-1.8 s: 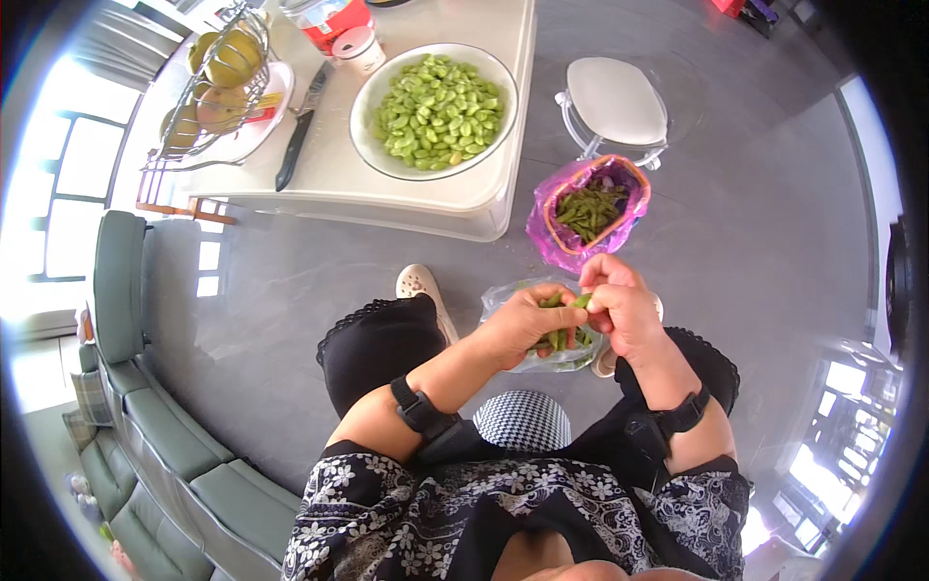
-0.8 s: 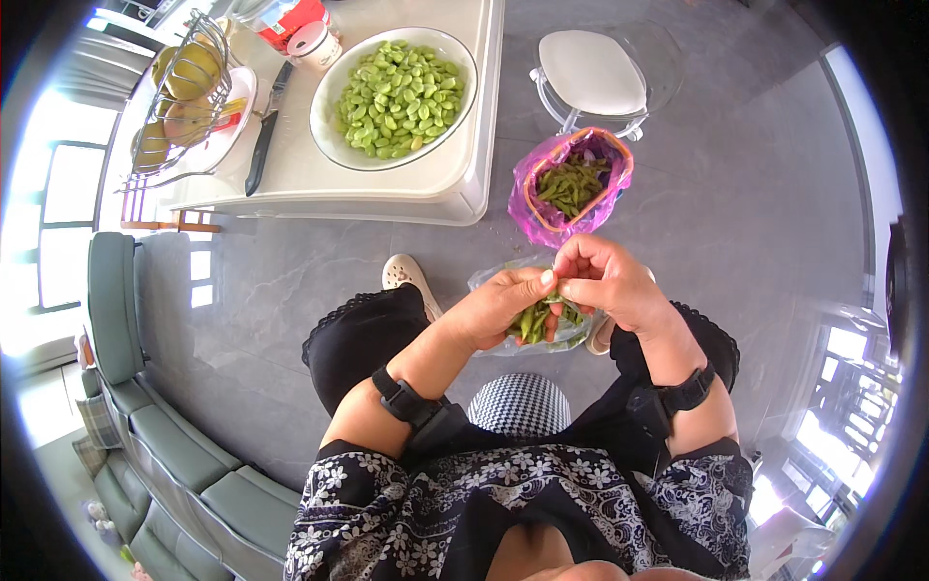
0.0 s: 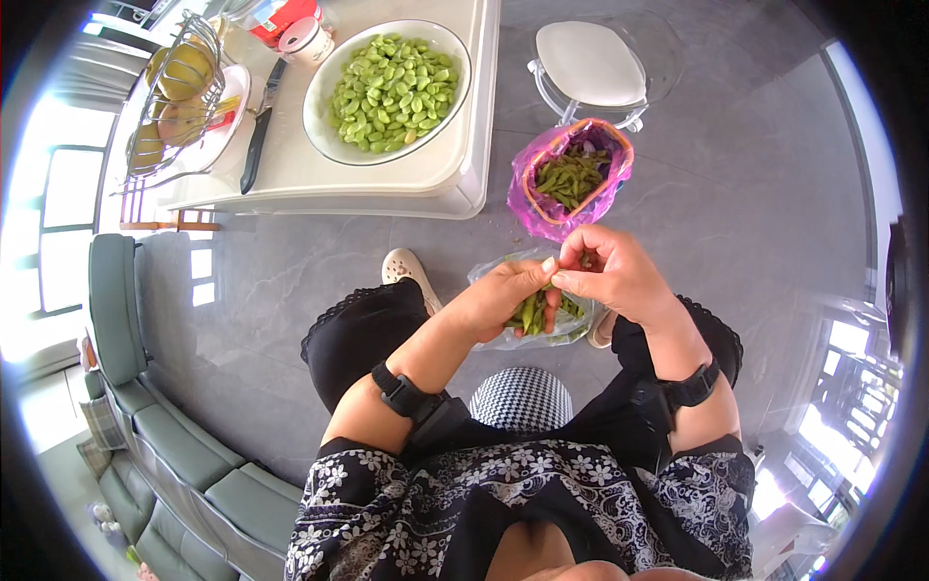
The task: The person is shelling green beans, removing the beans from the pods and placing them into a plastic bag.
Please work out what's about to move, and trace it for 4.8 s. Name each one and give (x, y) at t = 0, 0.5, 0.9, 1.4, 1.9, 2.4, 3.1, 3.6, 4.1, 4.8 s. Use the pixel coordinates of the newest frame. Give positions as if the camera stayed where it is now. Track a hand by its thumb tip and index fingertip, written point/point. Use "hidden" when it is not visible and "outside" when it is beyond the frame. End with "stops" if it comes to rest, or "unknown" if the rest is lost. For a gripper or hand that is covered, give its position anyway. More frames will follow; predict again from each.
bunch of green bean pods: (533, 309) (533, 310) (534, 304) (530, 288) (533, 281) (526, 281) (528, 275) (543, 289) (536, 292) (543, 297)
green bean pod: (553, 285) (553, 285) (557, 278) (567, 231) (588, 196) hidden hidden hidden hidden hidden
green bean pod: hidden hidden hidden hidden hidden hidden hidden (576, 237) (565, 255) (562, 258)
left hand: (552, 257)/(551, 299) (552, 258)/(555, 294) (551, 248)/(557, 285) (537, 232)/(550, 267) (535, 237)/(547, 251) (532, 238)/(543, 249) (524, 233)/(542, 241) (543, 233)/(563, 262) (546, 245)/(556, 265) (551, 248)/(558, 274)
right hand: (566, 269)/(569, 263) (560, 279)/(560, 271) (569, 266)/(567, 259) (582, 210)/(579, 220) (602, 176)/(593, 167) (603, 161)/(599, 151) (565, 253)/(559, 233) (593, 229)/(586, 229) (573, 254)/(565, 242) (573, 257)/(560, 239)

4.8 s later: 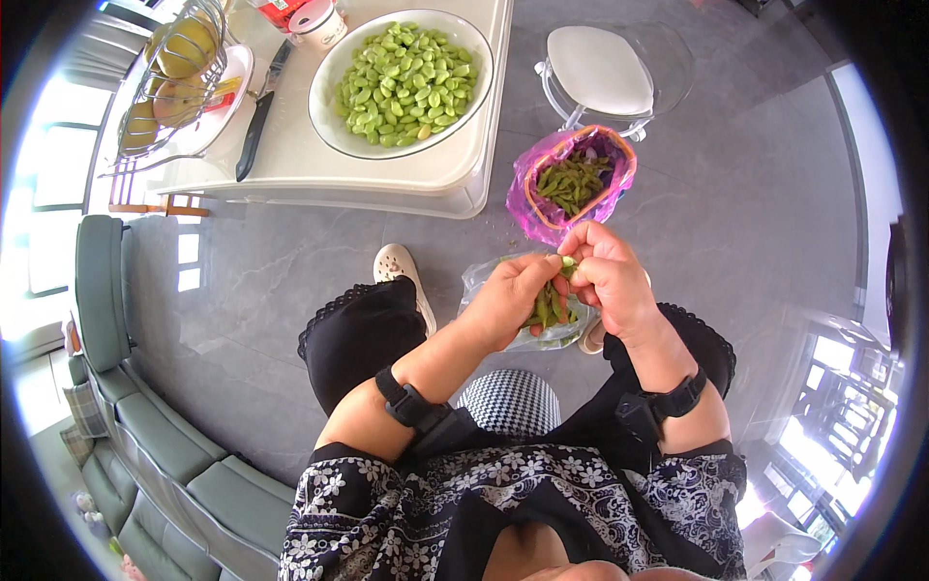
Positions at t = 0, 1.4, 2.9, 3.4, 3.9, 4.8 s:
bunch of green bean pods: (547, 305) (544, 288) (546, 299) (546, 289) stops
green bean pod: (569, 267) (581, 217) hidden hidden hidden hidden
left hand: (558, 256)/(563, 283) (550, 238)/(566, 264) (559, 248)/(569, 267) (563, 243)/(567, 259) (554, 236)/(561, 254) (556, 245)/(560, 256)
right hand: (580, 267)/(568, 248) (593, 216)/(593, 207) (594, 256)/(589, 234) (591, 247)/(582, 231) (591, 246)/(585, 237) (576, 257)/(573, 247)

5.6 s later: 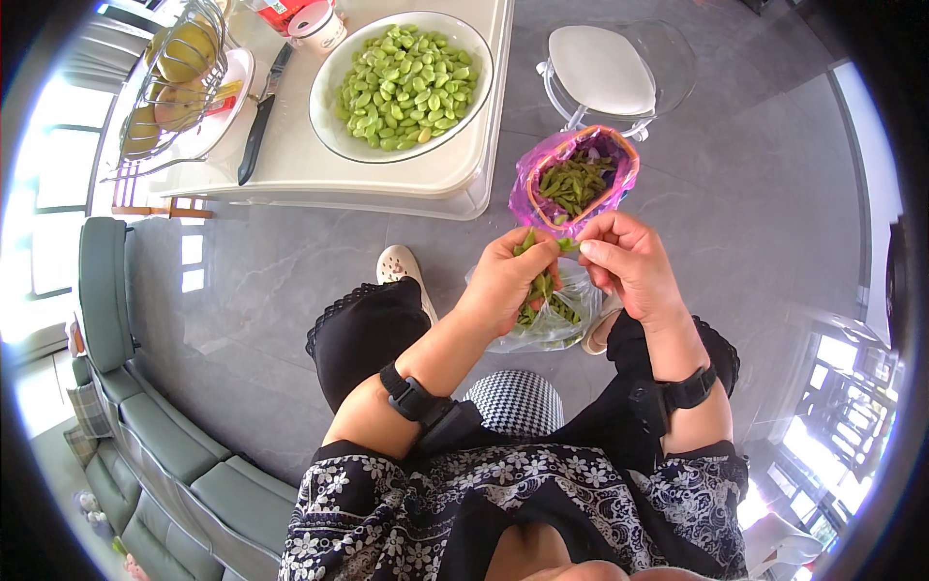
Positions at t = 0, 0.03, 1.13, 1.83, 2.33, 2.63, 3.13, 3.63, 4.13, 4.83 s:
bunch of green bean pods: (539, 283) (539, 283) (536, 282) (539, 290) (539, 292) (549, 294) (538, 288) (524, 280) (527, 276) (474, 273)
green bean pod: (568, 245) (568, 245) (567, 244) (573, 257) (570, 258) (574, 264) (560, 237) (539, 229) hidden hidden
left hand: (555, 240)/(556, 247) (557, 241)/(557, 247) (553, 241)/(555, 245) (560, 253)/(564, 266) (558, 252)/(563, 260) (566, 260)/(568, 267) (548, 232)/(562, 250) (525, 220)/(537, 244) (519, 219)/(539, 238) (466, 226)/(487, 238)
right hand: (593, 235)/(588, 232) (591, 237)/(586, 234) (577, 245)/(572, 235) (584, 256)/(581, 247) (580, 262)/(579, 248) (581, 254)/(578, 246) (498, 29)/(465, 49) (442, 45)/(440, 50) (575, 186)/(573, 185) (544, 243)/(546, 241)

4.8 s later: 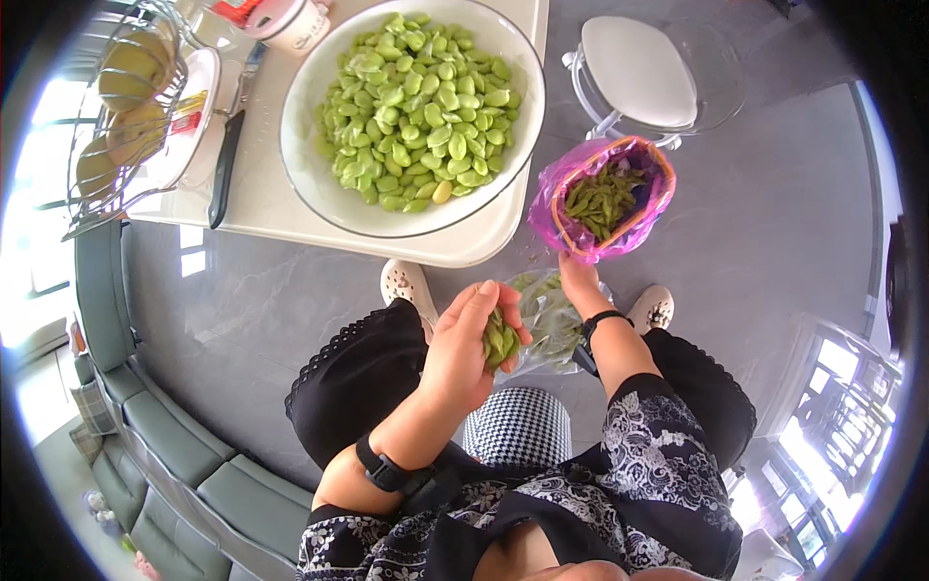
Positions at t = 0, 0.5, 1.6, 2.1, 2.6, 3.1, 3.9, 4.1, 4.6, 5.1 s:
bunch of green bean pods: (499, 338) (519, 342) (565, 325) (570, 359) (575, 370) (588, 372) (585, 376) (587, 374) (582, 374) (555, 385)
green bean pod: hidden hidden (565, 308) (621, 304) (627, 313) (641, 317) (636, 323) (638, 312) (634, 315) (605, 343)
left hand: (494, 281)/(516, 294) (513, 285)/(534, 299) (559, 267)/(584, 287) (598, 305)/(604, 318) (606, 315)/(608, 332) (618, 316)/(616, 333) (612, 317)/(612, 338) (614, 311)/(617, 337) (611, 308)/(618, 340) (589, 325)/(587, 353)
right hand: (567, 256)/(569, 253) (554, 261)/(556, 253) (575, 308)/(575, 297) (631, 310)/(627, 287) (637, 326)/(634, 295) (648, 324)/(645, 291) (645, 324)/(642, 300) (650, 316)/(647, 294) (642, 315)/(635, 286) (617, 336)/(606, 324)

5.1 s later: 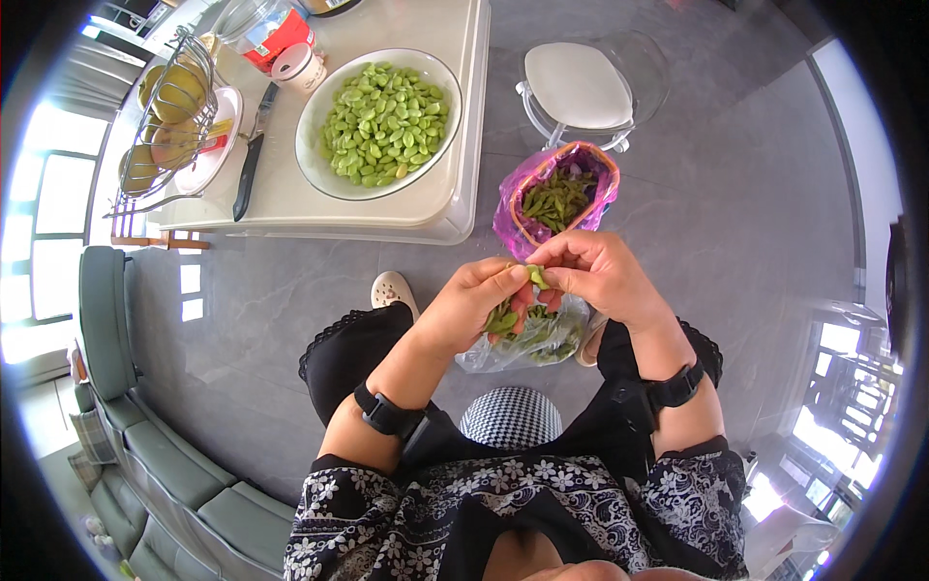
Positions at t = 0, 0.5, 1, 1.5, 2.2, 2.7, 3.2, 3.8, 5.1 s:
bunch of green bean pods: (502, 318) (497, 321) (505, 312) (503, 288) (468, 303) (467, 299) (469, 295) (493, 293) (523, 297)
green bean pod: (537, 276) (539, 277) (534, 278) (563, 230) hidden hidden hidden hidden hidden
left hand: (519, 261)/(525, 290) (521, 269)/(525, 297) (527, 263)/(532, 284) (515, 235)/(523, 263) (480, 248)/(493, 273) (470, 253)/(486, 276) (468, 243)/(484, 268) (489, 241)/(502, 261) (522, 244)/(545, 264)
right hand: (545, 268)/(534, 261) (563, 249)/(556, 241) (549, 269)/(540, 257) (576, 219)/(570, 229) (473, 296)/(474, 286) (505, 303)/(501, 299) (525, 282)/(523, 279) (385, 50)/(383, 61) (552, 285)/(551, 276)

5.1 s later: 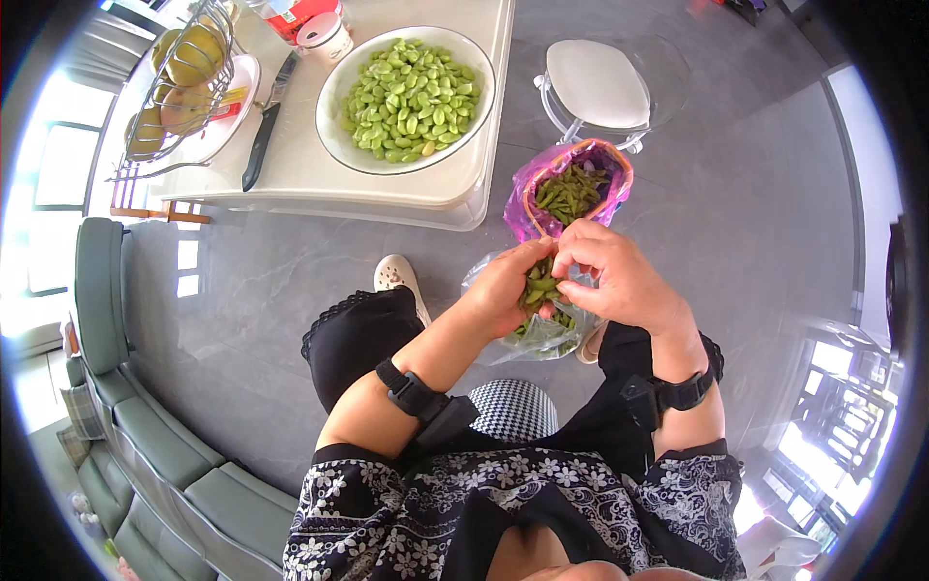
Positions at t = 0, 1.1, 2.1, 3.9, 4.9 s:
bunch of green bean pods: (540, 288) (550, 289) (550, 275) (537, 282) (539, 261)
green bean pod: hidden (586, 237) (582, 232) (576, 252) (569, 251)
left hand: (542, 234)/(564, 256) (565, 235)/(571, 251) (566, 229)/(567, 234) (561, 245)/(564, 251) (559, 241)/(559, 244)
right hand: (571, 278)/(572, 268) (597, 240)/(587, 209) (598, 232)/(603, 219) (601, 244)/(595, 233) (608, 220)/(600, 216)

